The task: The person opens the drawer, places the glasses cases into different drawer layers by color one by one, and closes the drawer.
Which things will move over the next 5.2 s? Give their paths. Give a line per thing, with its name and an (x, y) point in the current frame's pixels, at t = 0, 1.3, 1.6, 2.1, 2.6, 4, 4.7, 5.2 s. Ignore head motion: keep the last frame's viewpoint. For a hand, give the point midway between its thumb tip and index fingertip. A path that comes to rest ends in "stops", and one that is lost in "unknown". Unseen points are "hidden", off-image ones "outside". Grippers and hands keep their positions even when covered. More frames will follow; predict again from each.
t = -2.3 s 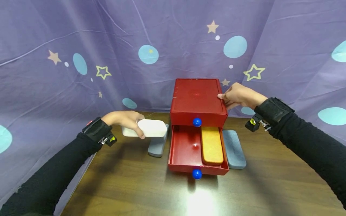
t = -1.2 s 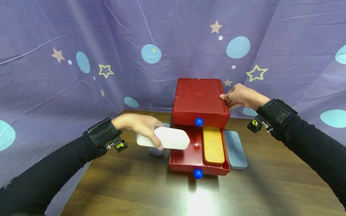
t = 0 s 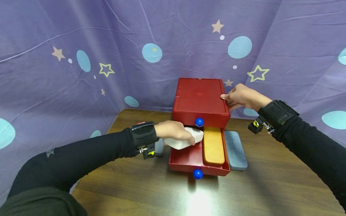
white glasses case: (184, 139) (186, 140) (186, 139) (187, 139) (188, 141) (190, 143) stops
left hand: (190, 143) (196, 144) stops

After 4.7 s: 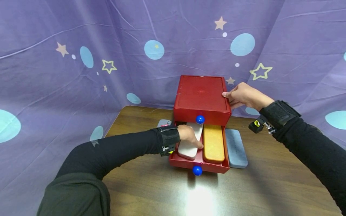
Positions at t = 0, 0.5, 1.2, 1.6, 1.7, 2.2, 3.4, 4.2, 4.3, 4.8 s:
left hand: (198, 141) (197, 140) (197, 142) (198, 143) (199, 143) (206, 150) (211, 187) (198, 182) stops

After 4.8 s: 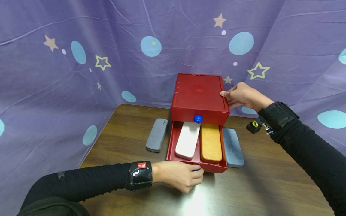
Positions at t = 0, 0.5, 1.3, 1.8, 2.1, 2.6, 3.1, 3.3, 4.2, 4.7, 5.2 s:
red drawer with blue knob: (197, 150) (197, 149) (198, 143) (197, 137) (197, 133) (197, 130) stops
left hand: (197, 182) (199, 179) (199, 167) (198, 155) (199, 147) (200, 141) (200, 139) stops

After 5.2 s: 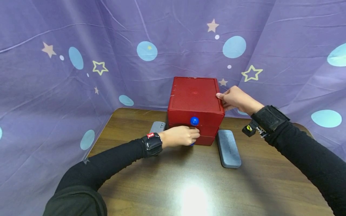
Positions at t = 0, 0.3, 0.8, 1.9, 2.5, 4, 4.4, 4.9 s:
red drawer with blue knob: (192, 140) (192, 140) (192, 140) (192, 140) (192, 139) (192, 142) (192, 145) (192, 149)
left hand: (196, 139) (198, 139) (199, 146) (196, 148) (197, 145) (196, 156) (196, 163) (196, 171)

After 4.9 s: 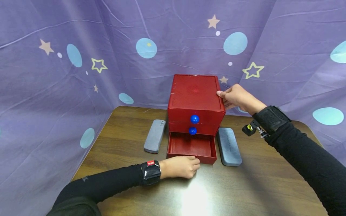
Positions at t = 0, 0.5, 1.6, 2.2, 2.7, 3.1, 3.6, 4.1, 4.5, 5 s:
red drawer with blue knob: (192, 148) (191, 150) (191, 154) stops
left hand: (196, 169) (196, 177) (197, 188) (203, 186) (200, 158) (180, 134) (167, 127) (163, 132) (160, 134) (160, 135)

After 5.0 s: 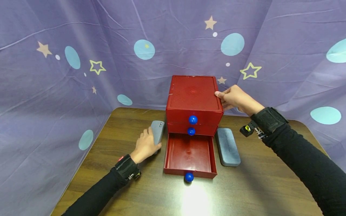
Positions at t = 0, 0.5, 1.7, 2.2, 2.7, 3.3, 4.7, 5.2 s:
gray glasses case with glasses logo: (154, 136) (154, 136) (151, 137) (149, 141) (149, 143) (149, 145) (154, 144) (174, 148)
left hand: (158, 136) (158, 137) (153, 144) (152, 148) (152, 149) (149, 151) (151, 151) (172, 153)

